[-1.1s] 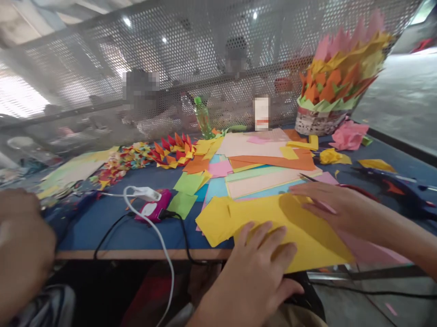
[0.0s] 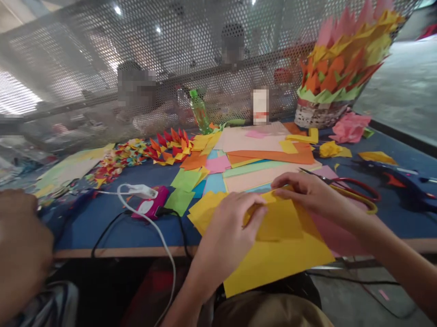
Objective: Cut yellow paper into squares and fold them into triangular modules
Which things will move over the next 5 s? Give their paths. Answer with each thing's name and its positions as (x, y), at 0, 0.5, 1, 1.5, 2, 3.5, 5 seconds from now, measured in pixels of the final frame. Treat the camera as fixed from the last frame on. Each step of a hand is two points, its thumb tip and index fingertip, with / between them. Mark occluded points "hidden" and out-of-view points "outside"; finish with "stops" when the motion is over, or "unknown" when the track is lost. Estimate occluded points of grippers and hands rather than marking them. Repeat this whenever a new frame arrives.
large yellow paper sheet: (274, 249) (274, 243) (277, 252) (276, 251) (272, 253) (287, 218) (275, 219)
small yellow paper square: (279, 217) (283, 213) (286, 222) (284, 221) (282, 221) (234, 209) hidden
left hand: (259, 206)/(262, 209) (265, 198)/(268, 194) (271, 201)/(277, 202) (270, 202)/(280, 202) (265, 198)/(275, 201) (235, 193)/(248, 198) (248, 201)/(259, 194)
right hand: (275, 191)/(274, 189) (286, 196)/(292, 207) (284, 203)/(294, 218) (285, 201)/(291, 219) (283, 203)/(288, 217) (316, 194)/(310, 199) (310, 204)/(296, 207)

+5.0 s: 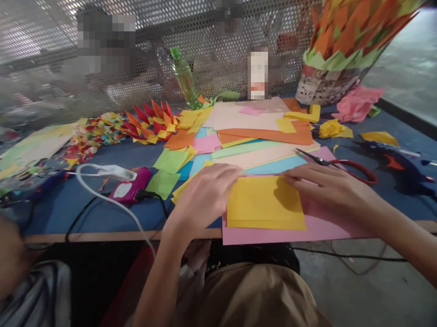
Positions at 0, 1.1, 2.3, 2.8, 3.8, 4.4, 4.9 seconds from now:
large yellow paper sheet: (265, 203) (270, 208) (261, 145) (269, 150) (294, 165) (286, 204) (283, 212)
left hand: (238, 184)/(250, 177) (275, 238)/(274, 201) (233, 174)/(229, 161) (239, 178)/(233, 169) (258, 201)/(252, 202) (236, 166)/(229, 177) (221, 154)/(218, 175)
right hand: (304, 188)/(288, 190) (312, 206)/(290, 193) (289, 147)/(291, 157) (292, 149)/(294, 160) (313, 164)/(313, 173) (303, 197)/(299, 192) unknown

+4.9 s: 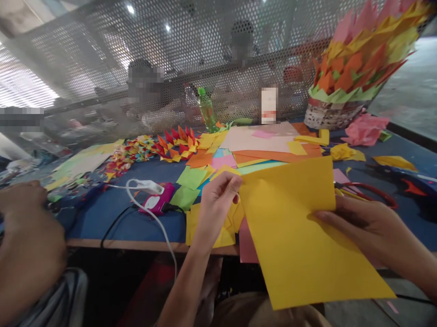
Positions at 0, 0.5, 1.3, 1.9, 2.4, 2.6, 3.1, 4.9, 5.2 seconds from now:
large yellow paper sheet: (299, 229) (283, 206) (286, 225) (287, 227) (288, 229) (295, 229) (281, 224) (284, 217) (293, 226)
small yellow paper square: (225, 173) (225, 173) (225, 173) (225, 173) (225, 173) (225, 173) (225, 173) (230, 182) (268, 194)
left hand: (243, 174)/(238, 193) (254, 194)/(252, 200) (289, 252)/(290, 222) (288, 252)/(294, 225) (290, 248)/(293, 224) (301, 239)/(296, 209) (248, 214)/(258, 199) (225, 174)/(229, 163) (255, 184)/(272, 162)

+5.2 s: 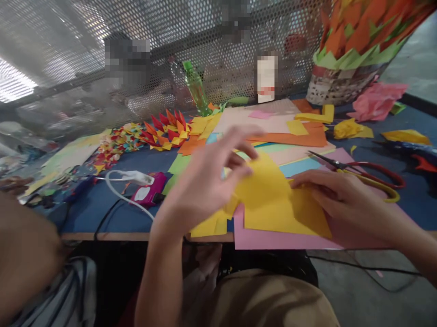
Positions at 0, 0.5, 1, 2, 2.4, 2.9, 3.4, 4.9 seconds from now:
large yellow paper sheet: (290, 211) (285, 209) (278, 204) (277, 203) (275, 205) (272, 204) (268, 209) (303, 262)
small yellow paper square: (263, 180) (292, 207) (290, 203) (290, 203) (289, 205) (287, 205) (286, 204) (280, 223)
left hand: (248, 169)/(266, 142) (290, 213)/(296, 208) (287, 207)/(285, 198) (285, 208)/(290, 198) (283, 208)/(291, 197) (263, 205)/(289, 198) (278, 193)/(283, 177) (301, 225)/(289, 214)
right hand: (309, 189)/(292, 187) (302, 184)/(289, 172) (334, 242)/(313, 229) (342, 239)/(315, 214) (342, 244)/(314, 221) (344, 245)/(315, 217) (340, 244)/(309, 229) (319, 225)/(334, 253)

